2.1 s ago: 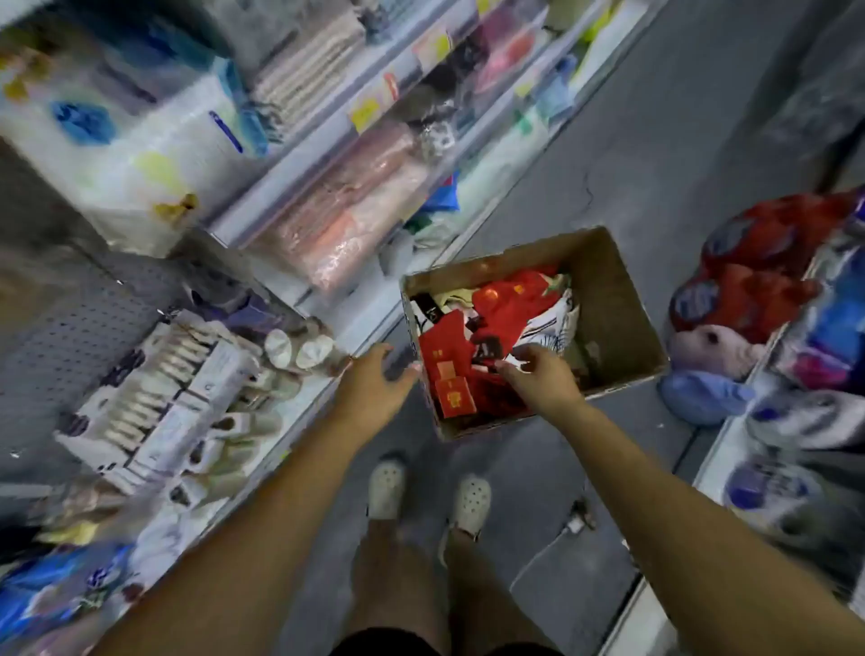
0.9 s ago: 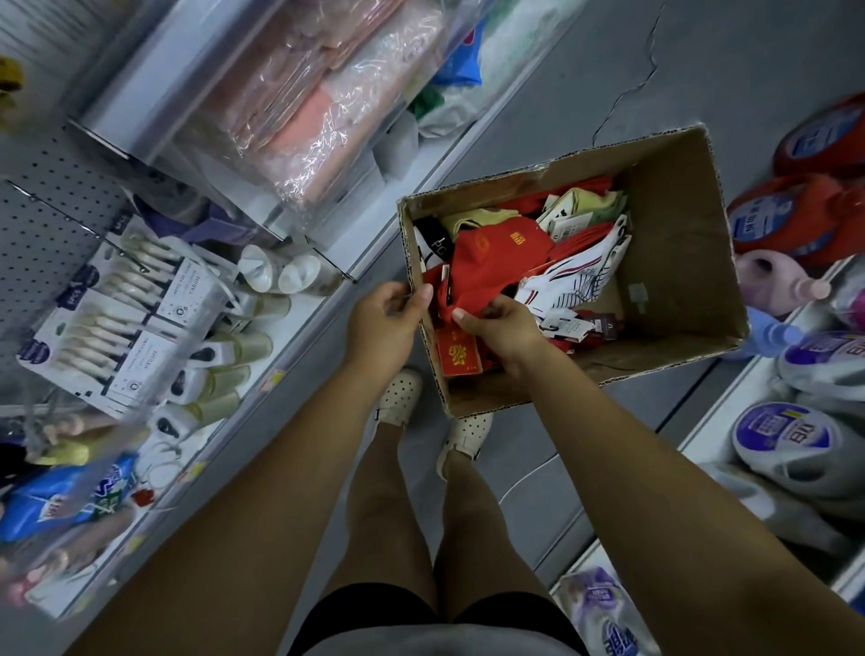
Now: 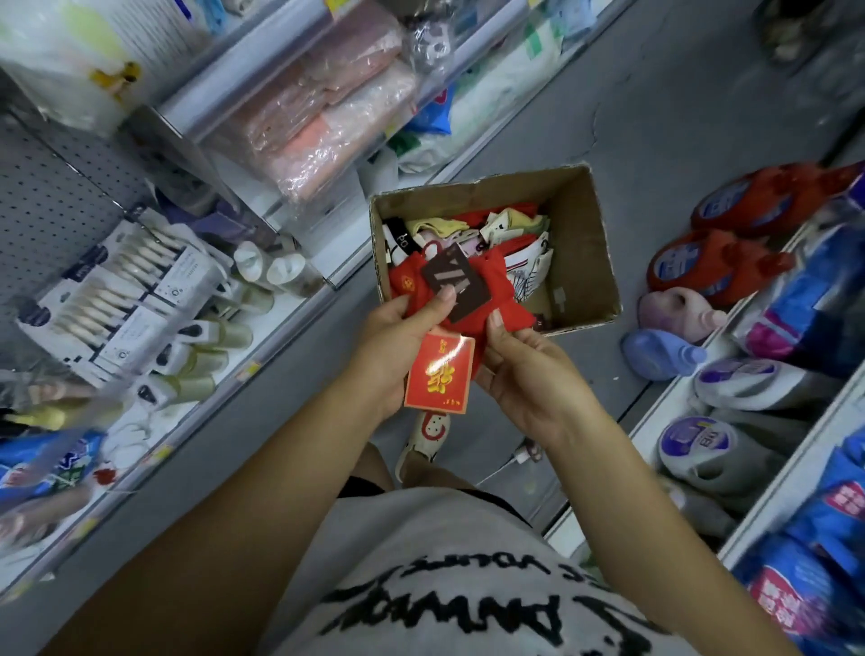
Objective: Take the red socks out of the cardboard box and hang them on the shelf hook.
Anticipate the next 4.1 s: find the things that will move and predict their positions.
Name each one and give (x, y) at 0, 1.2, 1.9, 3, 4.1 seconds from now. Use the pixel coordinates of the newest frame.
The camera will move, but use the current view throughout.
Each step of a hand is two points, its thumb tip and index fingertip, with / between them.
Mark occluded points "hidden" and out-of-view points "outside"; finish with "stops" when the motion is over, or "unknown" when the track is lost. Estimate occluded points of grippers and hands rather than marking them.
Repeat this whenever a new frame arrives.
red socks with dark ZL tag: (480, 287) outside outside hidden hidden
red socks with red-gold Fu tag: (435, 349) outside outside hidden hidden
left hand: (459, 297)/(455, 307) outside unknown
right hand: (484, 318)/(463, 317) outside outside unknown

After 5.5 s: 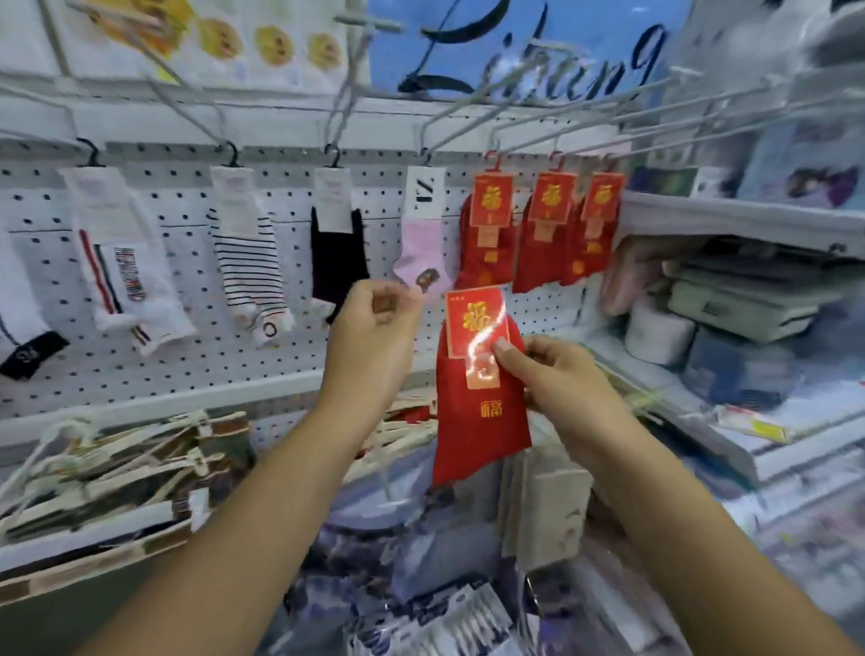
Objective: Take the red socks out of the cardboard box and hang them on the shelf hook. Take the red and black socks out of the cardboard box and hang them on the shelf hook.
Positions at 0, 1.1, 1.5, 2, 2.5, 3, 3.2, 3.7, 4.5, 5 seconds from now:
red socks with red-gold Fu tag: (478, 385) (495, 242) (489, 236) stops
left hand: (413, 286)/(409, 290) (478, 175)/(455, 133) (474, 187)/(446, 143) (635, 355)/(630, 322) outside/(833, 654) outside outside outside outside outside
right hand: (496, 340)/(488, 361) (522, 207)/(524, 209) (522, 220)/(529, 210) (660, 375)/(669, 350) outside outside outside outside outside outside

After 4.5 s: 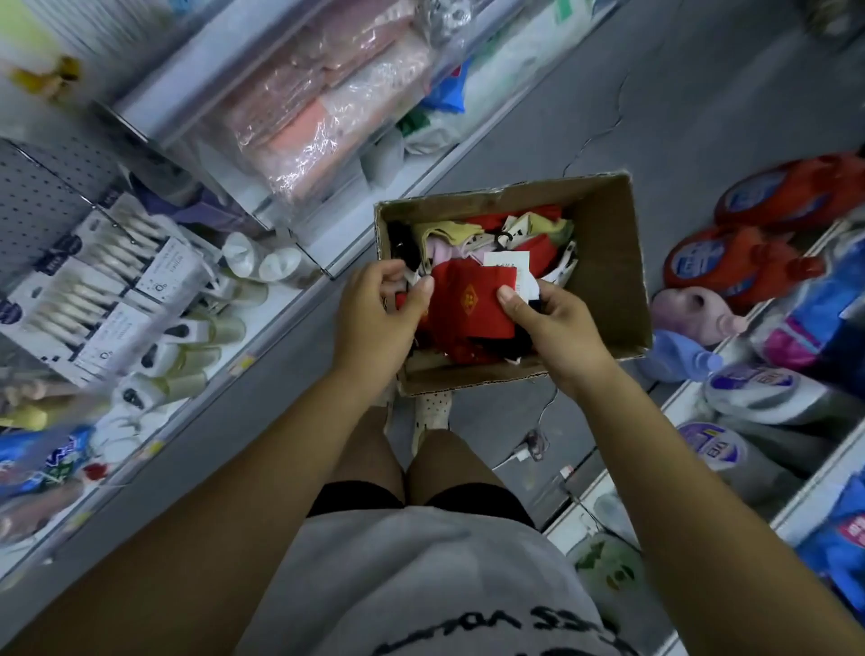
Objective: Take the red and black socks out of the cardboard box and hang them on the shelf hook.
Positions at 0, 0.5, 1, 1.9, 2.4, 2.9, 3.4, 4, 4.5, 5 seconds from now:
red socks with dark tag and gold emblem: (466, 300) (530, 329) (268, 427) outside hidden hidden hidden hidden hidden hidden
black socks with white tag: (514, 291) (599, 350) (470, 346) outside outside hidden hidden hidden hidden hidden
left hand: (428, 278)/(406, 262) (511, 393)/(494, 348) (247, 444)/(249, 376) outside unknown
right hand: (503, 291)/(495, 285) (623, 267)/(586, 270) (457, 296)/(446, 294) outside unknown

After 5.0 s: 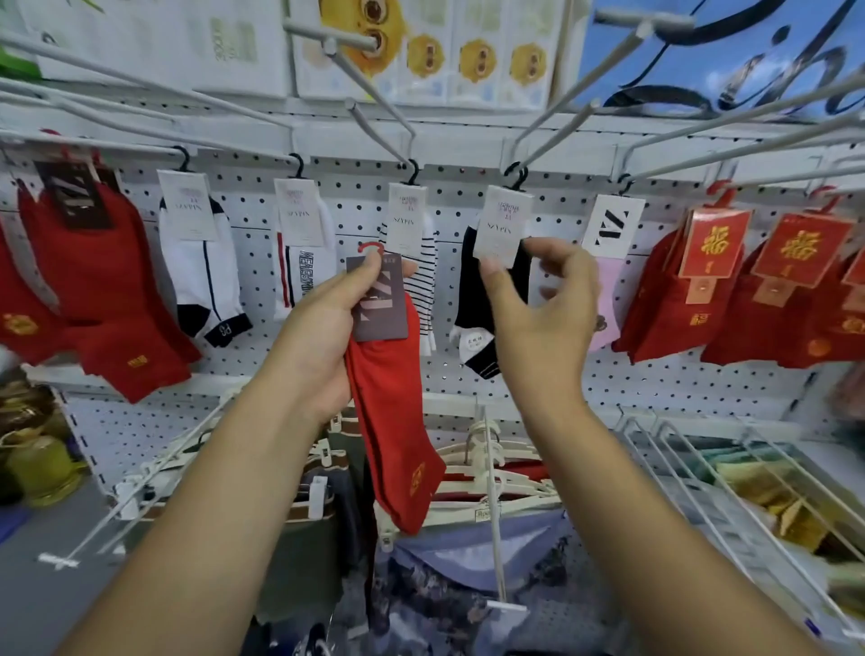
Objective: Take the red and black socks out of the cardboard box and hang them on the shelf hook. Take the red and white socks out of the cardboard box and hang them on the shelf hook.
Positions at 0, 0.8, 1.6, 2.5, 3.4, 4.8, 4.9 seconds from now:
red socks with dark tag and gold emblem: (392, 399) (19, 477) outside outside outside hidden hidden
left hand: (382, 255)/(416, 273) outside outside outside outside/(120, 574) outside outside
right hand: (489, 261)/(522, 252) (40, 324)/(55, 312) outside outside/(10, 158) outside/(252, 572) unknown

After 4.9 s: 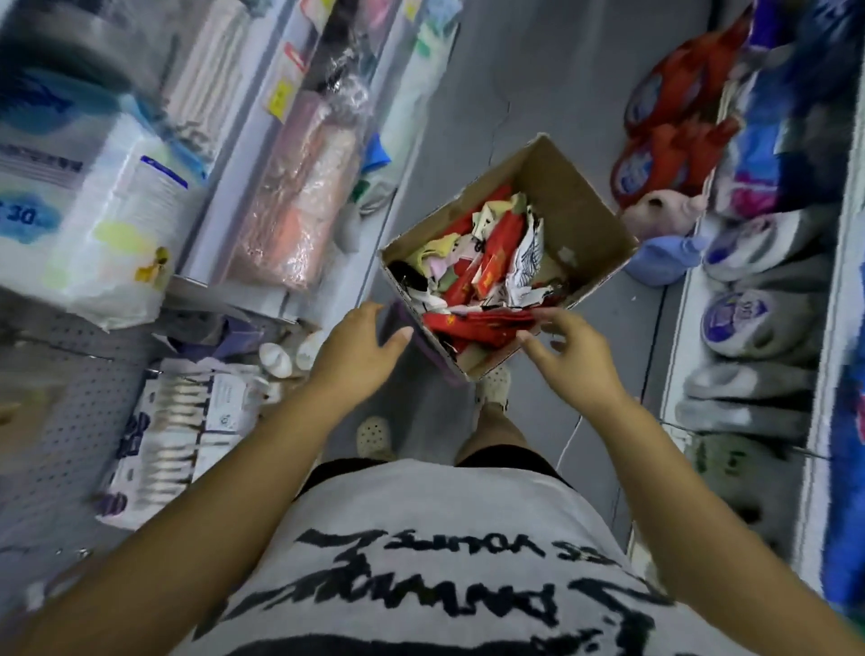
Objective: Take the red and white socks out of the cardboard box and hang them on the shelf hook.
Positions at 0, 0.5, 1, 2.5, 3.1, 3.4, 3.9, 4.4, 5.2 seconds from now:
white socks with red and black stripes: (522, 257) (522, 257) (522, 244) (343, 418) outside outside outside outside hidden
red socks with red-gold Fu tag: (495, 253) (495, 253) (495, 252) (203, 554) outside outside outside outside hidden
left hand: (409, 326)/(386, 309) (434, 320)/(434, 340) (428, 318)/(433, 337) (111, 598)/(116, 609) outside outside outside outside unknown
right hand: (519, 337)/(528, 319) (497, 268)/(504, 268) (483, 262)/(507, 271) (318, 496)/(308, 457) outside outside outside outside unknown

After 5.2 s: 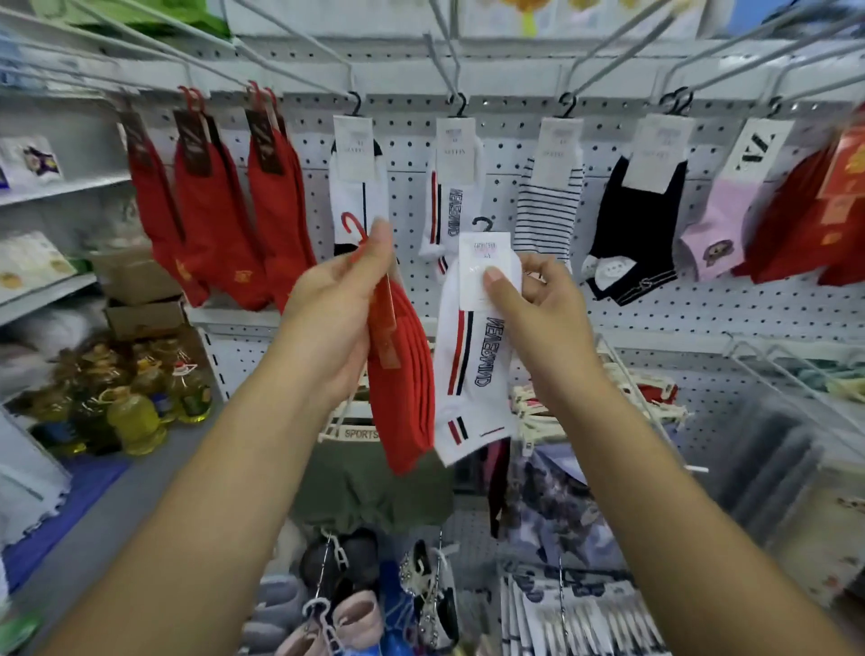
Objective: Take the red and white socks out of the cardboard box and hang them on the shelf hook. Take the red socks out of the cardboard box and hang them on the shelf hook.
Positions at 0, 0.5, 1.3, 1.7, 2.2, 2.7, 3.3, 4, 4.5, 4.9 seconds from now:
white socks with red and black stripes: (473, 352) (457, 206) (456, 208) (456, 208) (456, 208) (456, 208) (456, 208) hidden hidden hidden
red socks with red-gold Fu tag: (399, 365) (390, 313) (484, 335) (698, 358) outside (863, 234) (843, 223) (843, 223) hidden hidden
left hand: (391, 225)/(395, 266) (343, 199)/(355, 205) (455, 208)/(461, 217) (719, 231)/(717, 246) outside outside outside outside outside outside
right hand: (494, 270)/(507, 264) (474, 124)/(479, 121) (518, 220)/(507, 241) (789, 287)/(778, 284) outside outside outside outside outside unknown

